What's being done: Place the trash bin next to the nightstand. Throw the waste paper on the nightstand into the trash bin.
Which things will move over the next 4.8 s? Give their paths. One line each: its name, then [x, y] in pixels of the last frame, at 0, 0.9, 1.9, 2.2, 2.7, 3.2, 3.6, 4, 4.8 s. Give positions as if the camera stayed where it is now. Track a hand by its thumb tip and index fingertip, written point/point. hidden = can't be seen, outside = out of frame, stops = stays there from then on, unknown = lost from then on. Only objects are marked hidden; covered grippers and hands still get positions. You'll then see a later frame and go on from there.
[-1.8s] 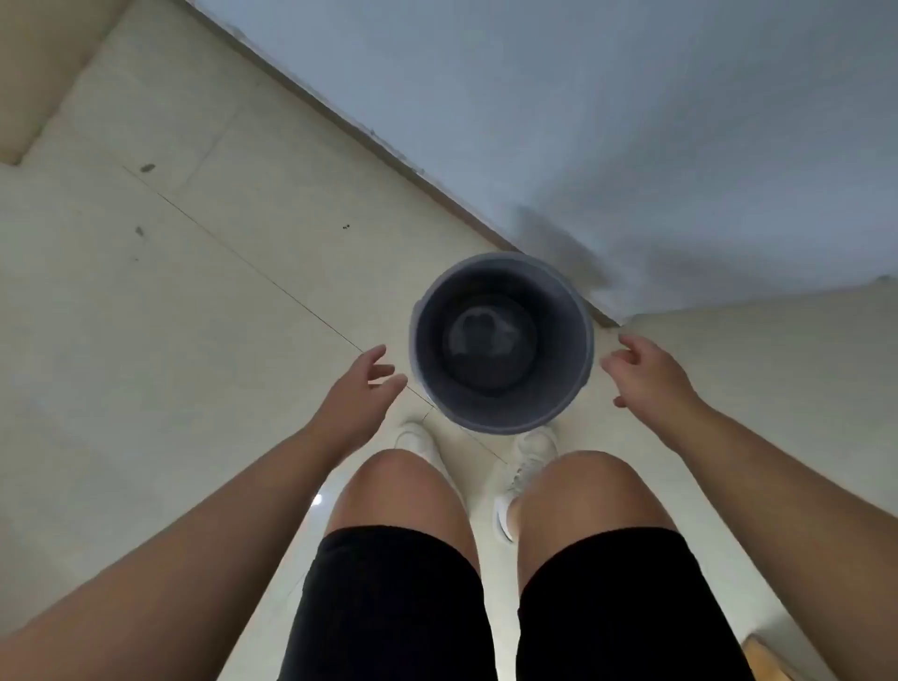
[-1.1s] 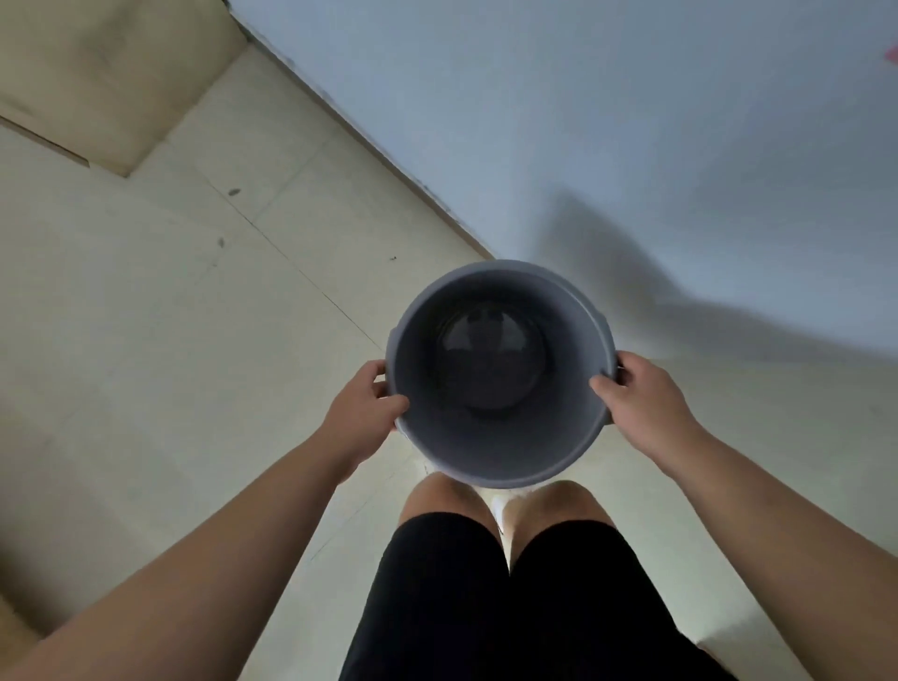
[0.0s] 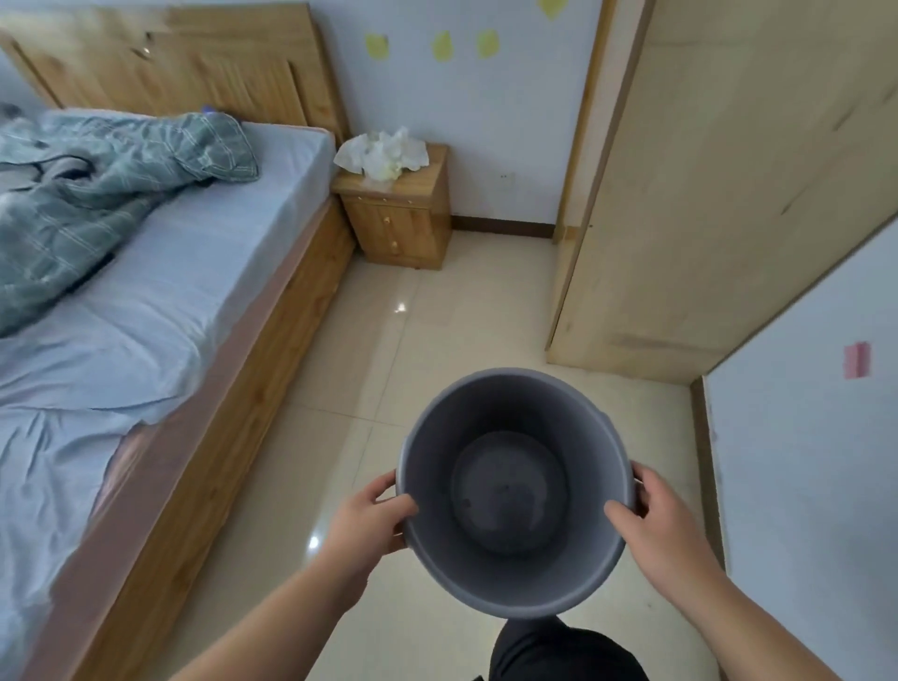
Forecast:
gray plastic trash bin: [515, 493] [400, 191] [367, 184] [376, 236] [377, 254] [367, 239] stops
clear plastic bag: [376, 185] [376, 185] [376, 185] [376, 185] [376, 185] [376, 185] [376, 185] [376, 185] [362, 203]
left hand: [417, 509]/[416, 476] [343, 213]/[345, 201] [336, 201]/[331, 194] [349, 257]/[344, 252] [354, 274]/[350, 270] [342, 213]/[344, 210] [361, 165]/[362, 164] [382, 169]/[361, 157] [363, 203]/[357, 207]
right hand: [605, 506]/[604, 474] [458, 195]/[458, 171] [406, 186]/[404, 182] [408, 236]/[406, 231] [404, 254]/[404, 249] [392, 189]/[390, 190] [397, 140]/[393, 139] [385, 152]/[379, 152] [378, 176]/[374, 178]

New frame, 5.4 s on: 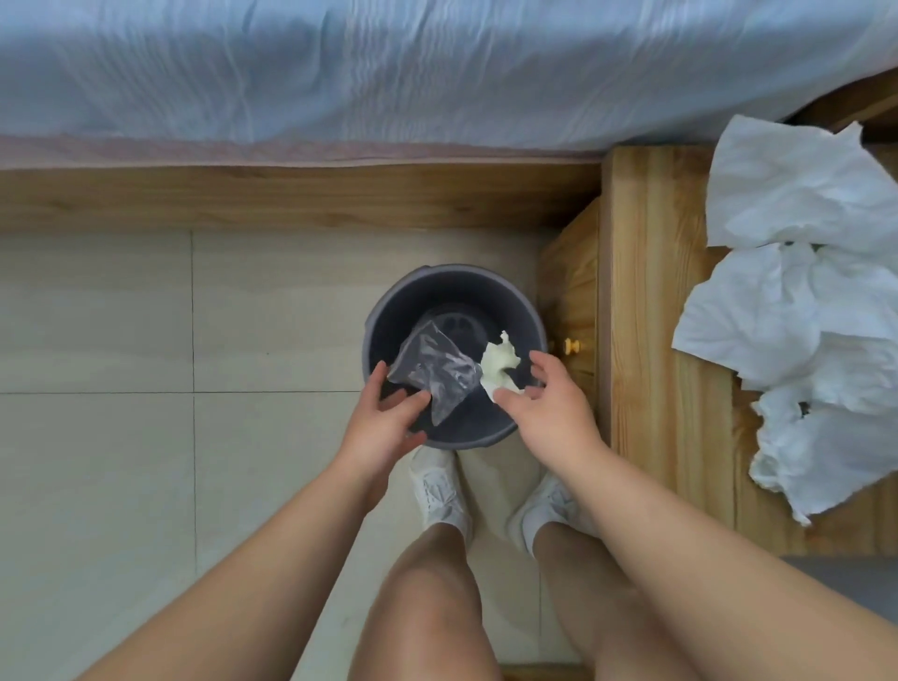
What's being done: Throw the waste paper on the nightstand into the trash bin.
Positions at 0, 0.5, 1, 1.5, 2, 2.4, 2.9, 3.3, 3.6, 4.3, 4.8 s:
clear plastic bag: [435, 368] [551, 321] hidden hidden hidden hidden hidden hidden hidden hidden hidden
crumpled pale green paper: [500, 365] [622, 333] [622, 333] [622, 333] [622, 333] hidden hidden hidden hidden hidden hidden
white tissue: [793, 183] [793, 183] [798, 190] [792, 181] [583, 221] [407, 362] [466, 347] [466, 347] [466, 347] hidden hidden
white tissue: [856, 295] [856, 295] [872, 280] [875, 263] outside [519, 347] [498, 323] [498, 323] [498, 323] hidden hidden
white tissue: [744, 312] [744, 312] [744, 312] [744, 312] [744, 312] [744, 312] [744, 312] [744, 312] [746, 291] [701, 273] [513, 291]
white tissue: hidden hidden hidden hidden hidden [875, 331] [875, 331] [875, 331] [879, 317] outside outside
left hand: [424, 389]/[380, 358] [584, 370]/[598, 360] [807, 203]/[878, 112] [840, 174]/[855, 188] [612, 212]/[649, 191] [392, 377]/[403, 368] [417, 401]/[417, 385] [699, 339]/[712, 327] [862, 319]/[784, 242] [793, 252]/[805, 274] [544, 255]/[560, 253]
right hand: [495, 387]/[529, 345] [678, 396]/[707, 339] outside outside outside [550, 362]/[529, 368] [519, 394]/[525, 359] [868, 371]/[865, 335] outside outside outside

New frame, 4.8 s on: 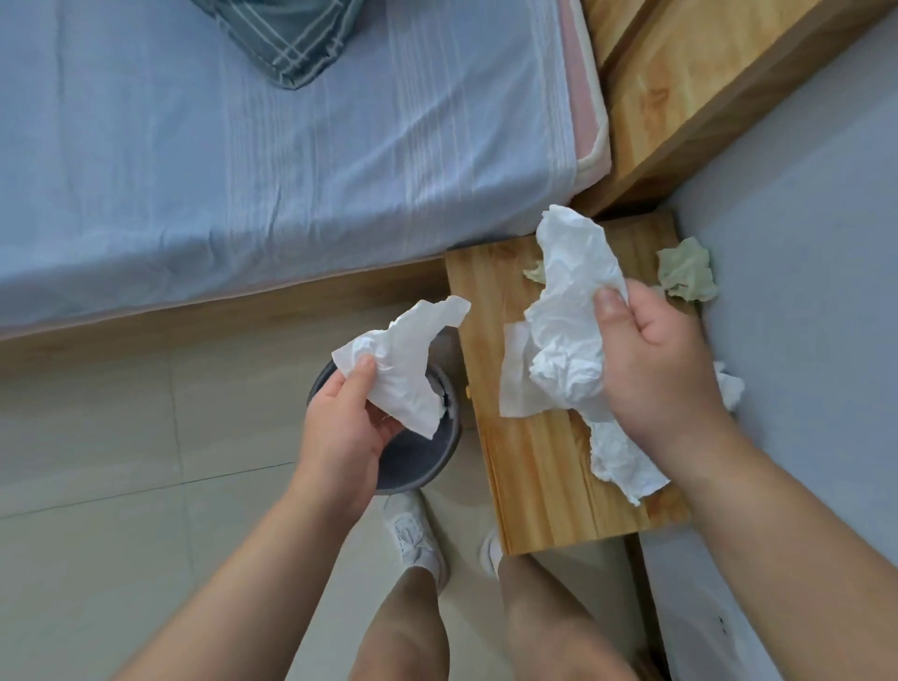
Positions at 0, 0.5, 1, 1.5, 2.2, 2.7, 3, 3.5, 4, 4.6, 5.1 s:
crumpled pale green paper: [536, 271] [536, 271] [536, 271] [536, 271] [536, 271] [536, 271] [536, 271] [536, 271] [536, 271] [536, 271] [568, 273]
white tissue: [404, 362] [339, 425] [382, 399] [382, 399] [382, 399] hidden hidden hidden hidden hidden hidden
white tissue: [575, 309] [395, 414] [393, 408] hidden hidden hidden hidden hidden hidden hidden hidden
folded white tissue: [522, 371] [522, 371] [522, 371] [522, 371] [541, 410] [551, 390] [444, 413] [328, 456] [367, 427] hidden hidden
white tissue: hidden [588, 311] [588, 311] [588, 311] [589, 305] [633, 297] [531, 330] [373, 377] [391, 401] hidden hidden
small white tissue scrap: hidden hidden hidden [627, 295] [627, 295] [627, 295] [627, 295] [627, 295] [627, 295] [627, 295] [593, 290]
left hand: [365, 359]/[384, 351] [282, 443]/[302, 435] [342, 452]/[346, 444] [486, 382]/[494, 372] [529, 373]/[536, 362] [518, 349]/[514, 336] [402, 387]/[392, 356] [285, 437]/[283, 432] [329, 443]/[322, 436] [480, 340]/[481, 331] [585, 295]/[596, 228]
right hand: [602, 290]/[588, 334] [406, 394]/[402, 421] [403, 426]/[420, 402] [590, 375]/[593, 346] [616, 360]/[612, 334] [665, 345]/[657, 323] [559, 379]/[554, 358] [390, 407]/[382, 402] [394, 430]/[406, 414] [542, 358]/[542, 336] [596, 305]/[609, 267]

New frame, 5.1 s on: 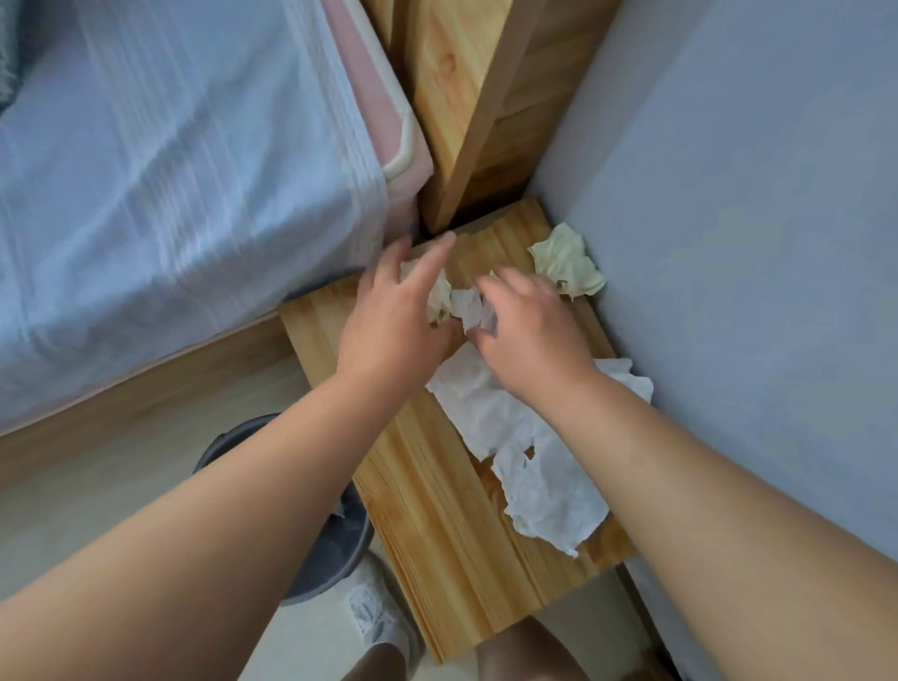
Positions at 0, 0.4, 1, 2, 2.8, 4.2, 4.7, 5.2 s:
crumpled pale green paper: [438, 295] [380, 324] [148, 575] hidden hidden hidden hidden hidden
small white tissue scrap: [471, 307] [453, 293] [278, 504] hidden hidden hidden hidden hidden
white tissue: [517, 330] [517, 330] [517, 330] [517, 330] [509, 328] [210, 566] [237, 526] hidden
white tissue: [626, 379] [626, 379] [626, 379] [626, 379] [566, 384] [273, 526] [277, 502] hidden
left hand: [456, 321]/[445, 239] [405, 333]/[381, 284] [149, 561]/[129, 539] [362, 500]/[356, 489] [477, 375]/[479, 350] [195, 598]/[213, 596] [271, 551]/[283, 540] [506, 391]/[499, 355]
right hand: [472, 330]/[477, 280] [481, 294]/[472, 293] [271, 511]/[253, 526] [427, 498]/[418, 477] [615, 399]/[600, 396] [271, 532]/[291, 508] [336, 522]/[333, 495] [630, 339]/[631, 305]

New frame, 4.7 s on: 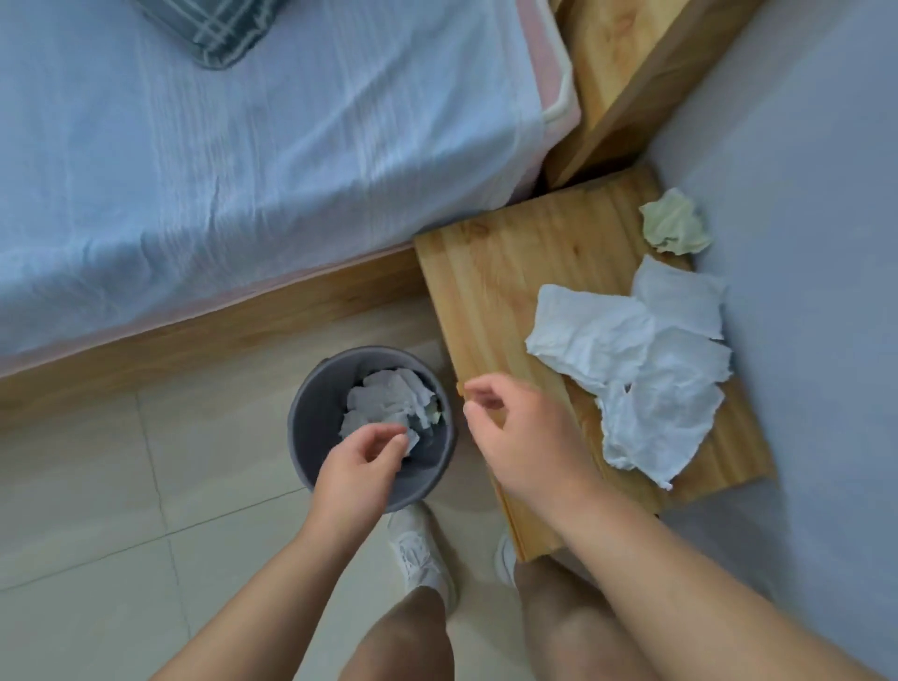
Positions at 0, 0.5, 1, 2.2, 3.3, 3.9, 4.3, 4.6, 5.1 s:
crumpled pale green paper: [675, 223] [675, 223] [657, 205] [409, 394] hidden hidden hidden hidden hidden
white tissue: [582, 334] [582, 334] [597, 339] [300, 442] [393, 387] hidden hidden hidden hidden
white tissue: [683, 362] [683, 362] [683, 362] [683, 362] [683, 362] [683, 362] [667, 351] [648, 322] [505, 316]
white tissue: [671, 428] [671, 428] [671, 428] [671, 428] [671, 428] [671, 428] [685, 406] [719, 372] [687, 346]
left hand: [397, 432]/[406, 425] [627, 310]/[620, 283] [588, 339]/[592, 323] [281, 445]/[301, 447] [470, 359]/[488, 361] [667, 330]/[693, 290] [643, 332]/[648, 327] [632, 307]/[629, 294] [458, 310]/[472, 300]
right hand: [470, 401]/[464, 383] [749, 272]/[750, 247] [661, 241]/[656, 195] [398, 421]/[401, 391] [595, 365]/[600, 355] [684, 402]/[690, 393] [661, 441]/[653, 431] [732, 419]/[718, 438] [681, 366]/[679, 413]

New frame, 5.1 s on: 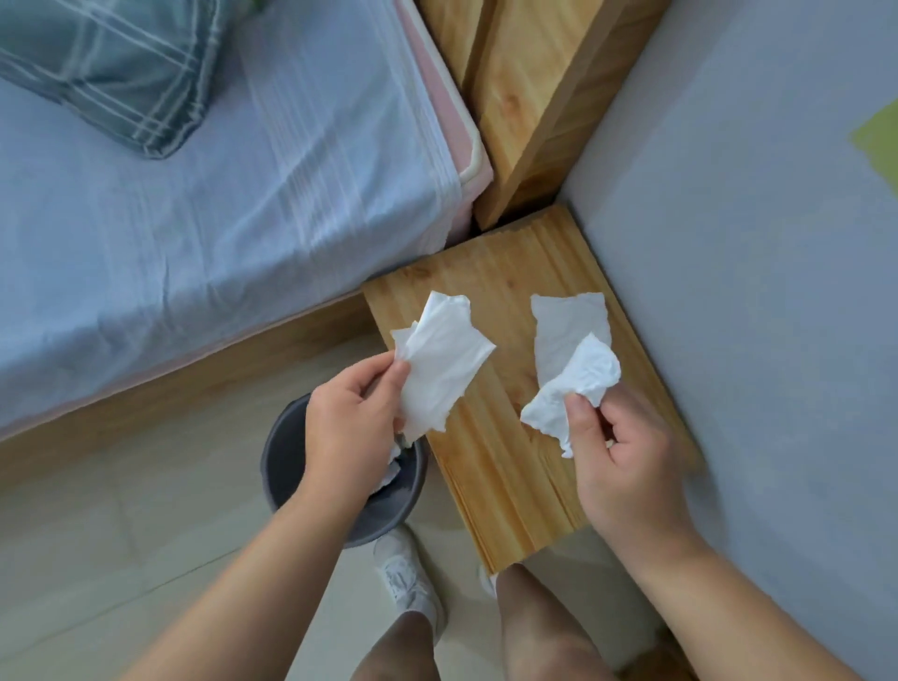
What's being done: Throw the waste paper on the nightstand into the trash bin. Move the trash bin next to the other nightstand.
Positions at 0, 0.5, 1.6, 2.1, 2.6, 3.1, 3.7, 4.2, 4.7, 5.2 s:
gray plastic trash bin: [330, 470] [330, 470] [330, 470] [330, 470] [330, 470] [330, 470] [330, 470] [330, 470] [343, 463] [193, 559]
white tissue: [439, 361] [290, 472] hidden hidden [391, 426] hidden hidden hidden hidden hidden
white tissue: [582, 379] [339, 452] hidden hidden hidden hidden hidden hidden hidden hidden
flat white tissue: [568, 327] [568, 327] [568, 327] [578, 340] [522, 381] [317, 459] [291, 494] [294, 487] hidden hidden
small crumpled white tissue: [578, 430] [578, 430] [578, 430] [574, 423] [565, 431] [415, 425] [336, 468] hidden hidden hidden
left hand: [396, 361]/[407, 352] [258, 489]/[264, 483] [420, 378]/[427, 369] [570, 361]/[586, 324] [503, 382]/[505, 383] [305, 468]/[313, 474] [285, 509]/[284, 501] [263, 526]/[264, 520] [292, 513]/[281, 486] outside/[103, 626]
right hand: [580, 396]/[583, 435] [348, 453]/[371, 484] [522, 401]/[513, 380] [566, 467]/[587, 410] [571, 450]/[571, 447] [419, 445]/[424, 460] [340, 487]/[345, 453] [376, 489]/[383, 448] [409, 463]/[412, 452] [309, 511]/[310, 518]

